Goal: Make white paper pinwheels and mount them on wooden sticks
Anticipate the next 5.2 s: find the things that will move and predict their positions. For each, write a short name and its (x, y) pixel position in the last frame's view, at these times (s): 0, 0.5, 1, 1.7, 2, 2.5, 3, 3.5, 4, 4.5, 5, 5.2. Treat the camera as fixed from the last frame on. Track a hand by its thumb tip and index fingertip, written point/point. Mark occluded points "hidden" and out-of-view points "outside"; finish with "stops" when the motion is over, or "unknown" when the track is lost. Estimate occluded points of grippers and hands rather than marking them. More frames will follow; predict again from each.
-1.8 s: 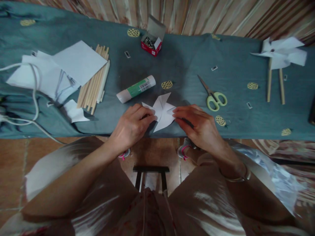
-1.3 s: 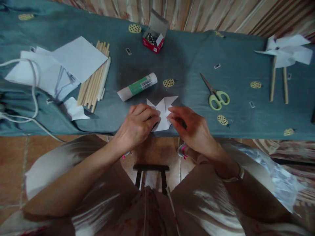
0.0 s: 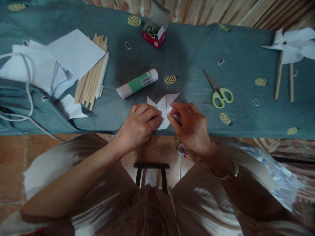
white paper pinwheel: (164, 112) (165, 112) (165, 112) (165, 112) (166, 112) (166, 111) (166, 111) (166, 111) (168, 110) (169, 109) (171, 108) (173, 107)
left hand: (162, 124)/(163, 122) (161, 124)/(162, 121) (162, 125)/(164, 122) (162, 125)/(164, 122) (163, 125)/(165, 122) (163, 125)/(167, 120) (165, 125)/(171, 120) (165, 124)/(170, 119) (170, 128)/(173, 117) (161, 124)/(173, 111) (164, 114)/(175, 108) (166, 110)/(178, 104)
right hand: (169, 115)/(166, 109) (169, 116)/(167, 109) (172, 114)/(168, 109) (171, 115)/(169, 109) (171, 115)/(168, 109) (170, 115)/(168, 108) (172, 114)/(169, 109) (172, 114)/(168, 109) (195, 104)/(192, 95) (201, 98)/(198, 87) (191, 102)/(186, 93) (188, 104)/(183, 95)

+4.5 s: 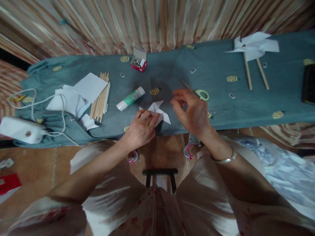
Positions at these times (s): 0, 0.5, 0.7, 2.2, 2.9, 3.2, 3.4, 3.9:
white paper pinwheel: (156, 113) (157, 112) (158, 111) (166, 103) (160, 104) (156, 102) (154, 102) (151, 103)
left hand: (153, 126)/(160, 115) (152, 118)/(160, 112) (153, 114)/(162, 108) (142, 100)/(143, 91) (162, 106)/(159, 104) (157, 104)/(155, 102) (155, 103)/(153, 105) (153, 104)/(152, 103)
right hand: (173, 101)/(170, 94) (170, 105)/(166, 99) (170, 107)/(166, 102) (168, 101)/(171, 92) (157, 103)/(161, 96) (155, 104)/(160, 95) (152, 104)/(158, 95) (148, 104)/(155, 95)

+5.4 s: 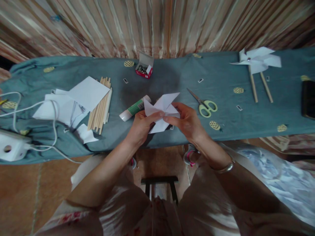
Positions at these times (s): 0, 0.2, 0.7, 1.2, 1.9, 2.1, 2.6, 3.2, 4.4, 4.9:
white paper pinwheel: (163, 113) (163, 114) (162, 113) (163, 113) (155, 110) (152, 111) (95, 83) (82, 83) (98, 87) (100, 88)
left hand: (166, 113)/(163, 112) (166, 113)/(162, 114) (166, 111)/(164, 113) (166, 114)/(163, 113) (158, 111)/(155, 111) (154, 111)/(153, 111) (98, 84)/(97, 85) (84, 81)/(86, 86) (101, 86)/(102, 87) (104, 86)/(104, 87)
right hand: (160, 117)/(165, 108) (160, 119)/(164, 110) (160, 119)/(166, 109) (161, 119)/(166, 108) (173, 99)/(167, 102) (173, 95)/(171, 98) (158, 84)/(158, 85) (144, 68)/(143, 74) (140, 71)/(141, 73) (144, 64)/(143, 67)

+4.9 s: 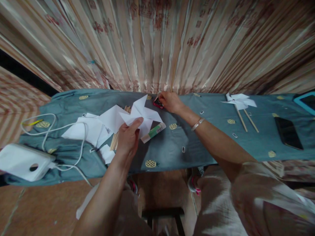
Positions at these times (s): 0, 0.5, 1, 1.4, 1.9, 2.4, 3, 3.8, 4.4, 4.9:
white paper pinwheel: (141, 118) (157, 125) (168, 126) (170, 129) (176, 132) (183, 135) (188, 138) stops
small metal thumbtack: hidden hidden (182, 134) (185, 135) (190, 137) (196, 139) (191, 141) stops
left hand: (146, 118)/(142, 117) (161, 125)/(156, 124) (174, 127)/(168, 126) (175, 129)/(170, 128) (180, 133)/(175, 131) (185, 136)/(182, 135) (192, 140)/(187, 136) stops
right hand: (161, 99)/(159, 100) (180, 134)/(177, 136) (184, 135)/(182, 136) (182, 137)/(180, 138) (186, 140)/(184, 141) (197, 138)/(196, 140) (192, 142)/(192, 142) stops

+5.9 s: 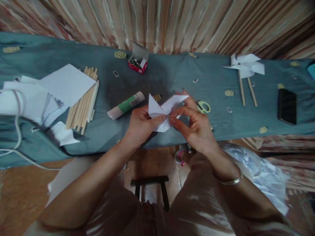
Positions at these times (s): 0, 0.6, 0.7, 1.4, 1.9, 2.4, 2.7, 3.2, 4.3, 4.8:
right hand: (170, 119)/(169, 120) (170, 118)/(171, 120) (170, 118)/(171, 120) (168, 117)/(177, 102) (169, 117)/(171, 103) (168, 116)/(170, 104) (167, 117)/(169, 104) (167, 117)/(167, 110) (166, 116)/(169, 104) (165, 116)/(168, 105)

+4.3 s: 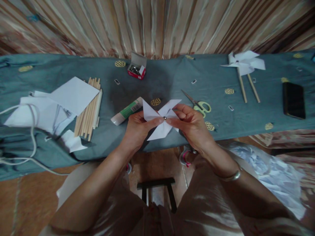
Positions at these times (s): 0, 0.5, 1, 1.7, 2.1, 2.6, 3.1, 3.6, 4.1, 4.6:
white paper pinwheel: (163, 119) (164, 119) (164, 118) (163, 117) (162, 116) (160, 115) (157, 113) (160, 117) (161, 118) (162, 119)
small metal thumbtack: (165, 118) (165, 118) (166, 118) (165, 118) (165, 116) (168, 121) (173, 119) (164, 121) stops
left hand: (166, 119)/(161, 118) (168, 119)/(163, 118) (168, 117)/(164, 120) (166, 115)/(162, 119) (166, 114)/(162, 119) (163, 113)/(159, 117) (159, 111)/(156, 114) (162, 114)/(158, 118) (164, 119)/(160, 118) (166, 120)/(162, 119)
right hand: (166, 120)/(169, 108) (165, 120)/(168, 109) (166, 120)/(169, 108) (166, 117)/(176, 107) (169, 120)/(166, 117) (170, 121)/(170, 122) (174, 123)/(172, 117) (166, 124)/(163, 125) (165, 122)/(166, 124) (167, 120)/(167, 124)

